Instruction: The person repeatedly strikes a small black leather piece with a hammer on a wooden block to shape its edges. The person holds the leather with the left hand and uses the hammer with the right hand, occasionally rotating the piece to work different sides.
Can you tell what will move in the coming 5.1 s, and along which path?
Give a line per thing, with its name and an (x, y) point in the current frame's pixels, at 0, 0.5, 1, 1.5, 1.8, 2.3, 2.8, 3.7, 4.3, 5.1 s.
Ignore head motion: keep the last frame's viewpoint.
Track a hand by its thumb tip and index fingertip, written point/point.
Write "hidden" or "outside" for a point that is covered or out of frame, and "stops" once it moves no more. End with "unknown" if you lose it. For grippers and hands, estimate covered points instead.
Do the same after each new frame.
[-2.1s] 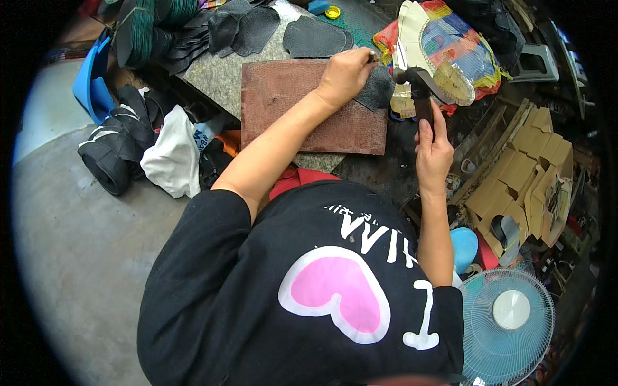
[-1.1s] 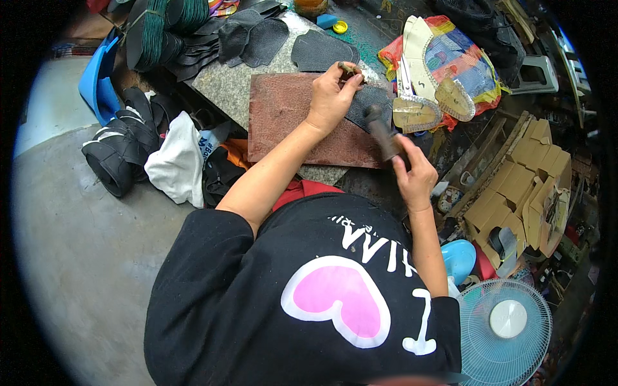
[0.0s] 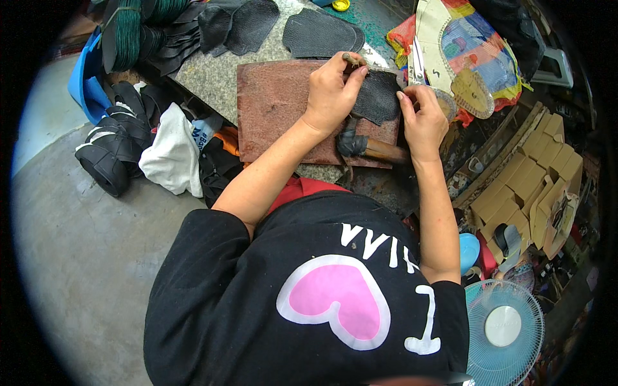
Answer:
wooden-handled cobbler's hammer: (371, 148) (371, 148) (460, 123) (414, 112) (413, 113) (482, 120) (416, 112) (377, 139) (377, 139) (394, 123)
black leather piece: (377, 97) (378, 98) (380, 108) (380, 108) (380, 108) (380, 108) (380, 108) (384, 98) (384, 93) (388, 123)
small metal punch tool: (353, 61) (363, 58) (388, 63) (375, 55) (360, 48) (380, 54) (372, 48) (362, 54) (363, 58) (387, 59)
left hand: (362, 67)/(360, 60) (370, 65)/(371, 60) (385, 70)/(384, 65) (379, 62)/(376, 54) (371, 51)/(372, 48) (385, 63)/(381, 55) (381, 56)/(378, 48) (372, 60)/(371, 56) (374, 63)/(373, 57) (389, 69)/(388, 60)
right hand: (400, 93)/(407, 93) (396, 116)/(410, 100) (455, 156)/(457, 134) (415, 134)/(425, 113) (415, 134)/(425, 113) (471, 147)/(488, 118) (416, 131)/(425, 112) (397, 88)/(405, 83) (401, 88)/(406, 88) (409, 151)/(419, 130)

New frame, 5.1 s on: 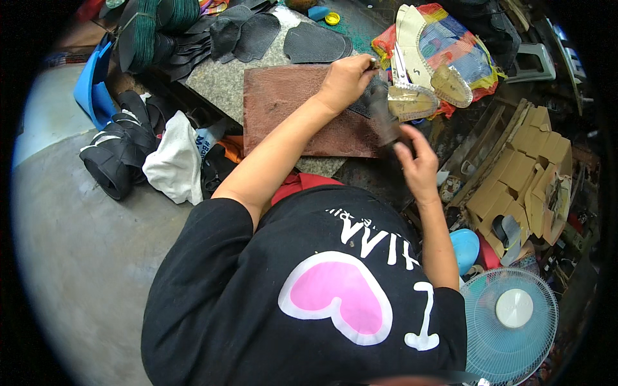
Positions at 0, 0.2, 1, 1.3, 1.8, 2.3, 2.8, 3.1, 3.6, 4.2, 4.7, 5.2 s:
wooden-handled cobbler's hammer: (382, 116) (479, 101) (377, 118) (367, 133) (367, 133) (367, 133) (380, 123) (484, 108) (418, 91) (360, 144) stops
black leather piece: (366, 99) (366, 99) (366, 99) (376, 91) (372, 91) (373, 94) (376, 98) (376, 98) (376, 98) (378, 109) (378, 87) (384, 85)
small metal punch tool: (373, 63) (384, 64) (365, 60) (363, 62) (364, 62) (366, 62) (383, 63) (385, 65) (382, 65) (382, 74) (339, 67) (339, 71)
left hand: (375, 71)/(374, 63) (381, 73)/(380, 68) (372, 66)/(370, 60) (369, 68)/(368, 64) (369, 67)/(368, 63) (372, 68)/(370, 62) (380, 73)/(378, 65) (381, 73)/(383, 65) (381, 73)/(382, 65) (386, 82)/(384, 76) (349, 77)/(348, 73) (350, 76)/(351, 72)
right hand: (398, 139)/(405, 120) (459, 131)/(473, 107) (386, 144)/(390, 126) (391, 90)/(395, 86) (380, 86)/(390, 90) (379, 87)/(391, 88) (393, 145)/(400, 130) (481, 143)/(483, 110) (428, 113)/(425, 96) (390, 107)/(401, 100) (395, 99)/(397, 92) (394, 96)/(395, 87)

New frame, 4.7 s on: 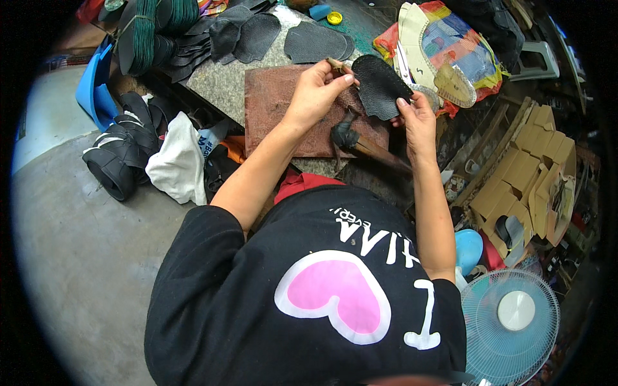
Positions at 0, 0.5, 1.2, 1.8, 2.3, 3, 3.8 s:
wooden-handled cobbler's hammer: (362, 145) (362, 145) (362, 145) (362, 145) (362, 145) (362, 145) (380, 110)
black leather piece: (380, 87) (386, 84) (372, 83) (372, 90) (373, 87) (366, 87) (356, 88)
small metal punch tool: (340, 68) (341, 71) (342, 70) (340, 70) (341, 69) (343, 57) (335, 53)
left hand: (351, 77)/(350, 73) (352, 76)/(352, 72) (350, 78)/(351, 75) (348, 81)/(347, 77) (344, 77)/(344, 72) (348, 66)/(342, 57) (340, 62)/(337, 55)
right hand: (397, 99)/(399, 91) (396, 96)/(398, 86) (392, 90)/(399, 85) (397, 87)/(403, 83) (399, 91)/(404, 92) (388, 102)/(402, 102) (386, 127)/(394, 111)

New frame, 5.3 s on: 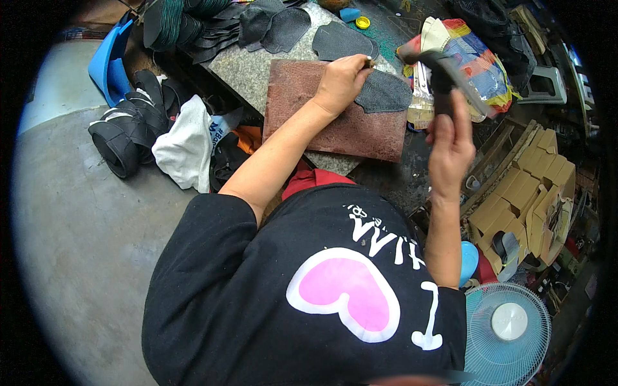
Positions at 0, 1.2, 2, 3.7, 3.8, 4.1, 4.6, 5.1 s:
wooden-handled cobbler's hammer: (443, 92) (410, 105) (374, 135) (374, 135) (374, 135) (375, 136) (494, 121) (408, 114)
small metal punch tool: (369, 63) (365, 62) (363, 64) (362, 64) (362, 64) (361, 62) (382, 72) (356, 60)
left hand: (370, 70)/(369, 62) (371, 70)/(367, 64) (368, 70)/(367, 64) (369, 70)/(368, 66) (369, 70)/(368, 66) (368, 69)/(369, 65) (379, 78)/(382, 70) (368, 66)/(369, 63)
right hand: (439, 117)/(450, 94) (413, 123)/(421, 105) (405, 108)/(412, 101) (405, 102)/(385, 88) (405, 103)/(387, 88) (387, 144)/(393, 125) (462, 132)/(471, 107) (409, 129)/(418, 115)

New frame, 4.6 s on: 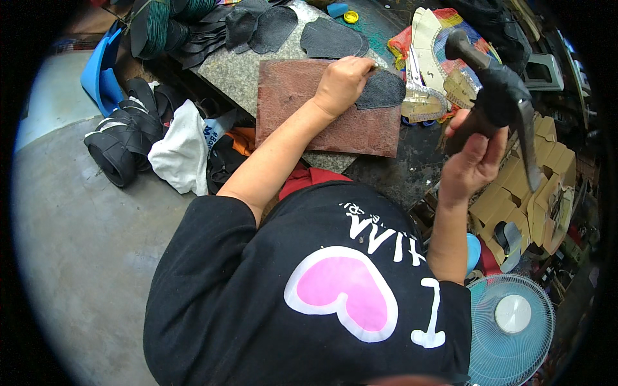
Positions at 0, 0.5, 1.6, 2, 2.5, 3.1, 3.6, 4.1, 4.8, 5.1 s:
wooden-handled cobbler's hammer: (490, 112) (401, 107) (377, 126) (375, 127) (375, 127) (375, 127) (375, 127) (498, 115) (409, 109) (416, 103)
small metal punch tool: (373, 67) (346, 56) (358, 61) (355, 62) (355, 60) (364, 59) (372, 63) (383, 63) (366, 58) (378, 60)
left hand: (371, 72)/(373, 64) (359, 61)/(359, 58) (366, 68)/(364, 63) (363, 66)/(364, 62) (364, 64)/(363, 61) (370, 64)/(370, 59) (374, 70)/(375, 62) (381, 72)/(382, 65) (373, 64)/(373, 60) (379, 68)/(379, 61)
right hand: (457, 124)/(466, 98) (404, 123)/(412, 109) (396, 122)/(402, 110) (402, 87)/(411, 90) (402, 88)/(414, 90) (402, 88)/(410, 90) (393, 107)/(410, 94) (476, 138)/(488, 112) (412, 130)/(420, 113) (423, 123)/(432, 104)

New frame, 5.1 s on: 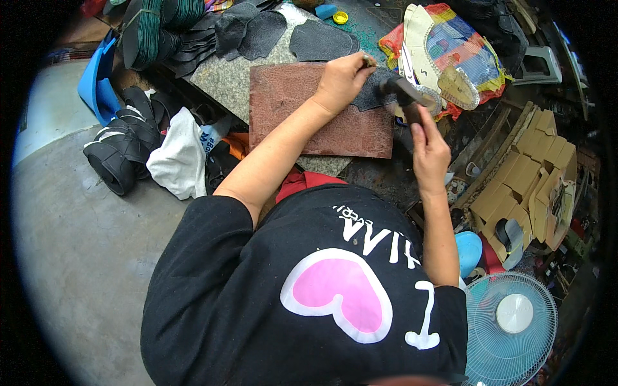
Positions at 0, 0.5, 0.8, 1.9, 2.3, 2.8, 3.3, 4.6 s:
wooden-handled cobbler's hammer: (408, 103) (389, 121) (363, 141) stops
black leather piece: (375, 90) (375, 90) (375, 90) (373, 83) (372, 84) (368, 86) (365, 79) (362, 87)
small metal punch tool: (369, 61) (361, 59) (357, 62) (359, 55) (356, 60) (361, 61) (345, 52) (345, 59)
left hand: (371, 68)/(370, 61) (367, 66)/(367, 60) (366, 69)/(363, 63) (365, 67)/(367, 63) (361, 66)/(363, 60) (364, 72)/(364, 66) (351, 61)/(350, 56) (355, 66)/(353, 61)
right hand: (417, 123)/(425, 103) (399, 141)/(404, 120) (390, 108)/(398, 95) (397, 74)/(399, 71) (395, 72)/(397, 68) (388, 75)/(395, 78) (388, 72)/(393, 78) (381, 82)/(391, 82)

